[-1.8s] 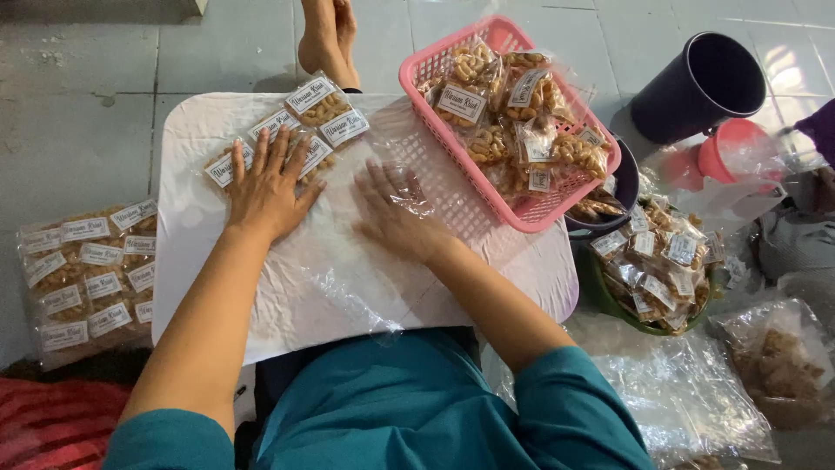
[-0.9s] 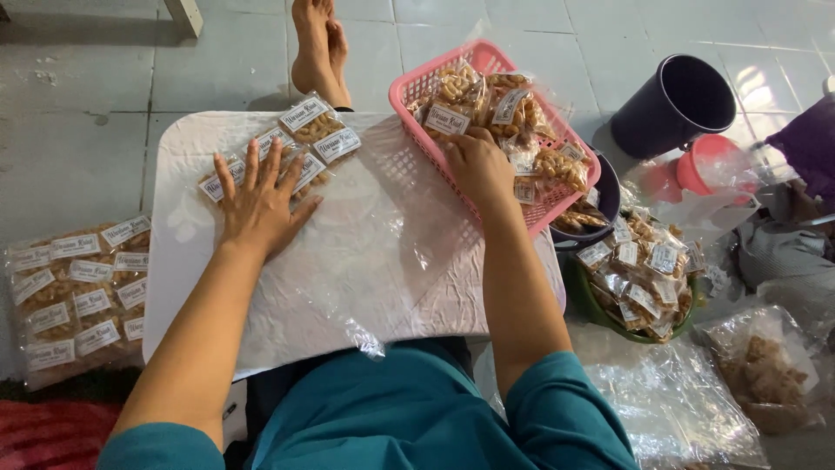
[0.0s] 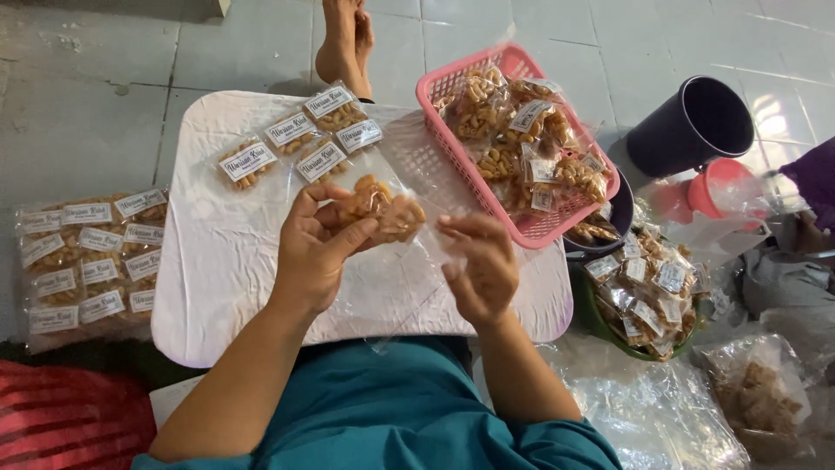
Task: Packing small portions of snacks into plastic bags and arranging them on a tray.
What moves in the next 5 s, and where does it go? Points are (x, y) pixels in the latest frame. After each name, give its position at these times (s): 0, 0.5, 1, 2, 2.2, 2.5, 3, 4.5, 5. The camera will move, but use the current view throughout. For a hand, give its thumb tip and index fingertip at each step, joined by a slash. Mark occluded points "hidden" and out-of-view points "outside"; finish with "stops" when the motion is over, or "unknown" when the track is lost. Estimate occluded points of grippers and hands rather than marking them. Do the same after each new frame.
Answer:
small snack packet with white label: (382, 211) (390, 236) (407, 270) (394, 250) (396, 255) (395, 261) (396, 260) (404, 251) (396, 271)
left hand: (372, 221)/(348, 194) (383, 254)/(375, 234) (388, 253)/(384, 226) (402, 274)/(383, 255) (397, 279)/(388, 246) (395, 273)/(391, 244) (399, 275)/(393, 249) (415, 274)/(382, 222) (397, 291)/(409, 244)
right hand: (444, 264)/(445, 242) (421, 243)/(431, 214) (412, 295)/(403, 269) (395, 271)/(409, 240) (403, 260)/(407, 230) (401, 261)/(411, 236) (404, 262)/(408, 240) (408, 244)/(419, 230) (435, 268)/(443, 182)

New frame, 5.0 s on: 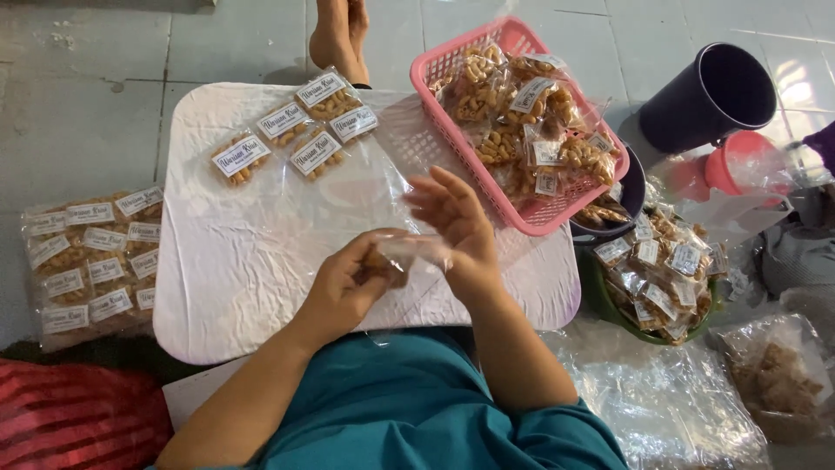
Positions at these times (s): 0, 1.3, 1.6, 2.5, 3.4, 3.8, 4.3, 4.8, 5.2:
small snack packet with white label: (389, 261) (380, 242) (398, 230) (395, 257) (435, 282) (409, 257) (385, 253) (383, 253) (334, 228)
left hand: (392, 281)/(402, 233) (338, 221)/(371, 222) (389, 255)/(379, 241) (378, 254)/(373, 212) (383, 270)/(389, 239) (384, 262)/(392, 233) (376, 254)/(385, 226) stops
right hand: (426, 257)/(435, 167) (389, 261)/(383, 229) (427, 226)/(410, 209) (420, 252)/(417, 220) (452, 289)/(444, 283) (415, 272)/(409, 270) (411, 267)/(397, 258) (407, 269)/(395, 265) (373, 265)/(364, 256)

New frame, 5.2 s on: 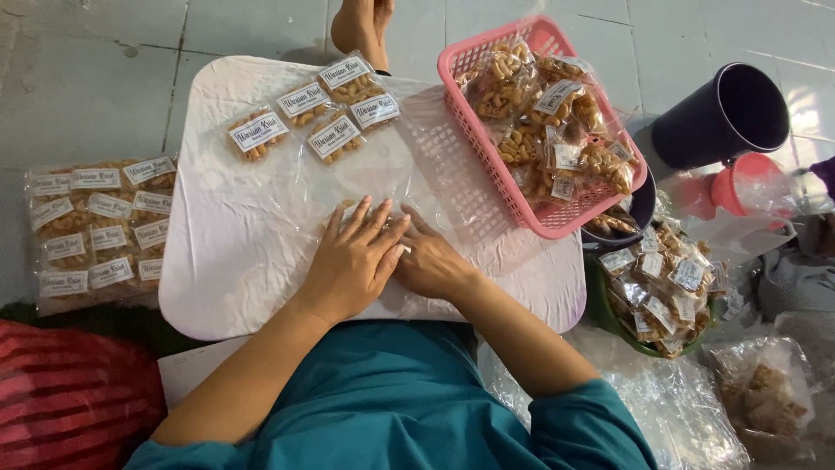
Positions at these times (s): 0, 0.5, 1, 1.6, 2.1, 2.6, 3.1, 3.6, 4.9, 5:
small snack packet with white label: (355, 217) (307, 197) (290, 175) (287, 163) stops
left hand: (400, 250)/(410, 217) (404, 248)/(409, 218) (407, 249)/(415, 214) (410, 256)/(418, 221) (336, 185)/(314, 143) (338, 191)/(319, 153) (340, 190)/(324, 153) (342, 191)/(327, 156) (413, 178)/(395, 138) (413, 178)/(396, 137)
right hand: (390, 258)/(381, 247) (337, 233)/(312, 207) (315, 227)/(300, 185) (307, 217)/(295, 173) (325, 213)/(311, 171) (336, 203)/(337, 152) (348, 198)/(363, 149) (346, 175)/(366, 131) (597, 176)/(611, 166) (592, 178)/(622, 157)

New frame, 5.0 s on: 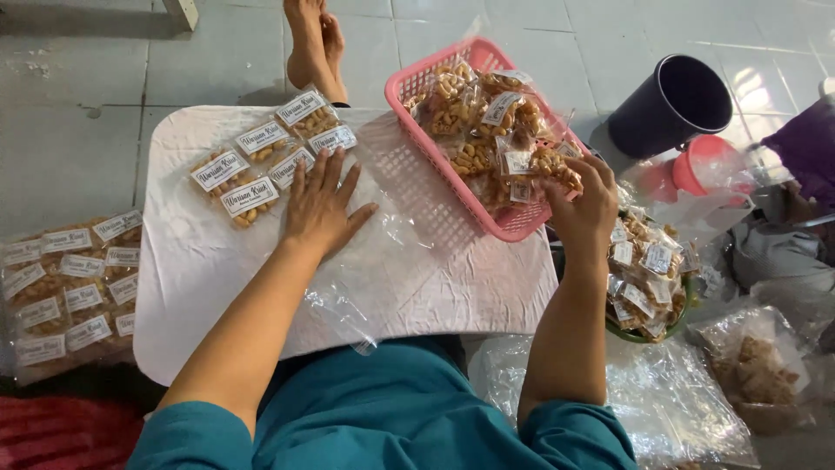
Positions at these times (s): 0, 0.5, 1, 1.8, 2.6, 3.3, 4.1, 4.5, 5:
small clear packet of golden snacks: (450, 91) (450, 91) (456, 86) (446, 88) (361, 230) (364, 250) (370, 253) (376, 251) (370, 255)
left hand: (376, 204)/(355, 168) (387, 238)/(380, 196) (405, 293)/(398, 248) (401, 268)/(394, 231) (360, 248)/(345, 233) (376, 281)/(354, 245) (373, 281)/(361, 245) (357, 277)/(351, 225) (367, 277)/(354, 252)
right hand: (541, 184)/(565, 161) (490, 177)/(502, 151) (433, 118)/(429, 110) (447, 117)/(449, 108) (359, 255)/(376, 190) (375, 254)/(379, 215) (382, 235)/(385, 216) (391, 218)/(395, 215) (378, 233)/(381, 209)

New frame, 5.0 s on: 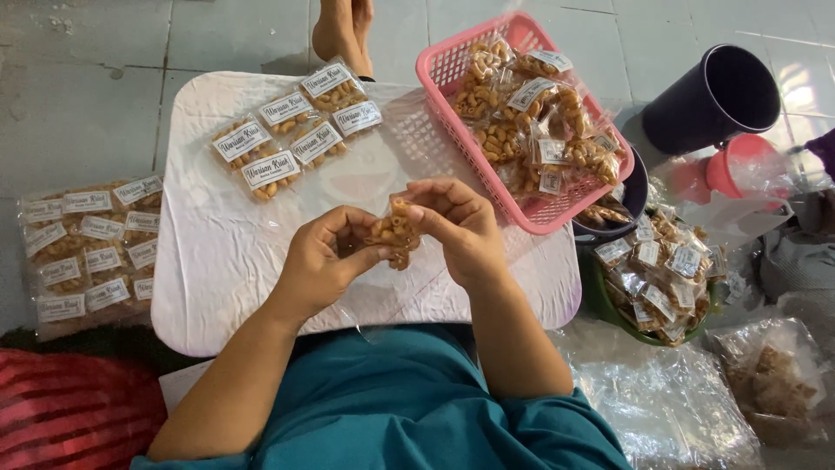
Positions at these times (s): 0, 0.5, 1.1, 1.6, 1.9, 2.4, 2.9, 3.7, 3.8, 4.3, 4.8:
small clear packet of golden snacks: (395, 232) (392, 250) (384, 249) (386, 239) (377, 245) (375, 243) (381, 242) (384, 237) (382, 236) (387, 238) (397, 234)
left hand: (391, 255)/(379, 228) (397, 239)/(391, 236) (395, 229)/(386, 229) (394, 232)/(380, 228) (400, 232)/(392, 231) (379, 220)/(381, 220) (394, 242)/(386, 226) (405, 260)/(389, 215) (399, 253)/(386, 219) (401, 264)/(380, 219) (385, 254)/(376, 223)
right hand: (407, 210)/(411, 186) (408, 205)/(404, 215) (386, 257)/(395, 209) (383, 256)/(394, 203) (391, 244)/(401, 200) (401, 241)/(403, 210) (396, 234)/(401, 206) (408, 222)/(407, 198) (410, 221)/(407, 196) (397, 233)/(399, 205) (390, 247)/(397, 206)

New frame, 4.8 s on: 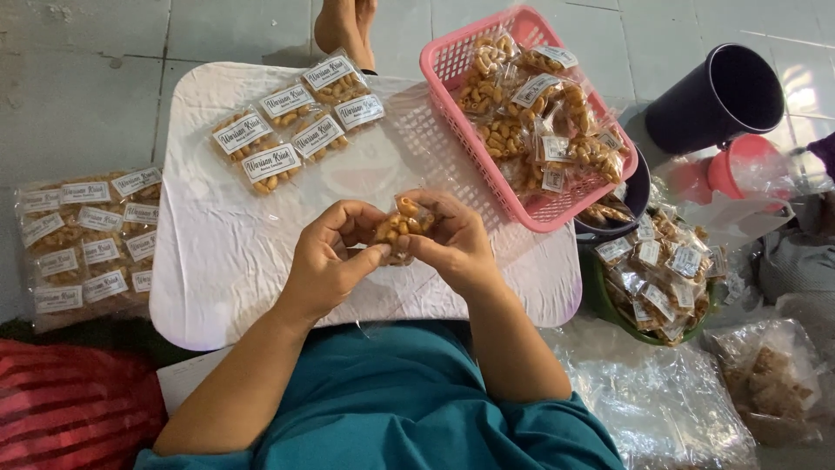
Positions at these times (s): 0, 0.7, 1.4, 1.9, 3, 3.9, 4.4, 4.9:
small clear packet of golden snacks: (401, 231) (393, 236) (382, 251) (385, 249) (396, 231) (398, 226) (398, 224) (386, 236)
left hand: (388, 250)/(379, 219) (389, 240)/(383, 218) (381, 227)/(379, 220) (382, 220)/(374, 207) (399, 259)/(383, 234) (381, 251)/(383, 231) (398, 250)/(381, 210) (398, 239)/(386, 209)
right hand: (393, 243)/(400, 202) (387, 251)/(397, 201) (391, 245)/(389, 219) (402, 229)/(399, 213) (415, 221)/(419, 211) (390, 255)/(404, 207) (392, 255)/(403, 202) (380, 271)/(391, 206)

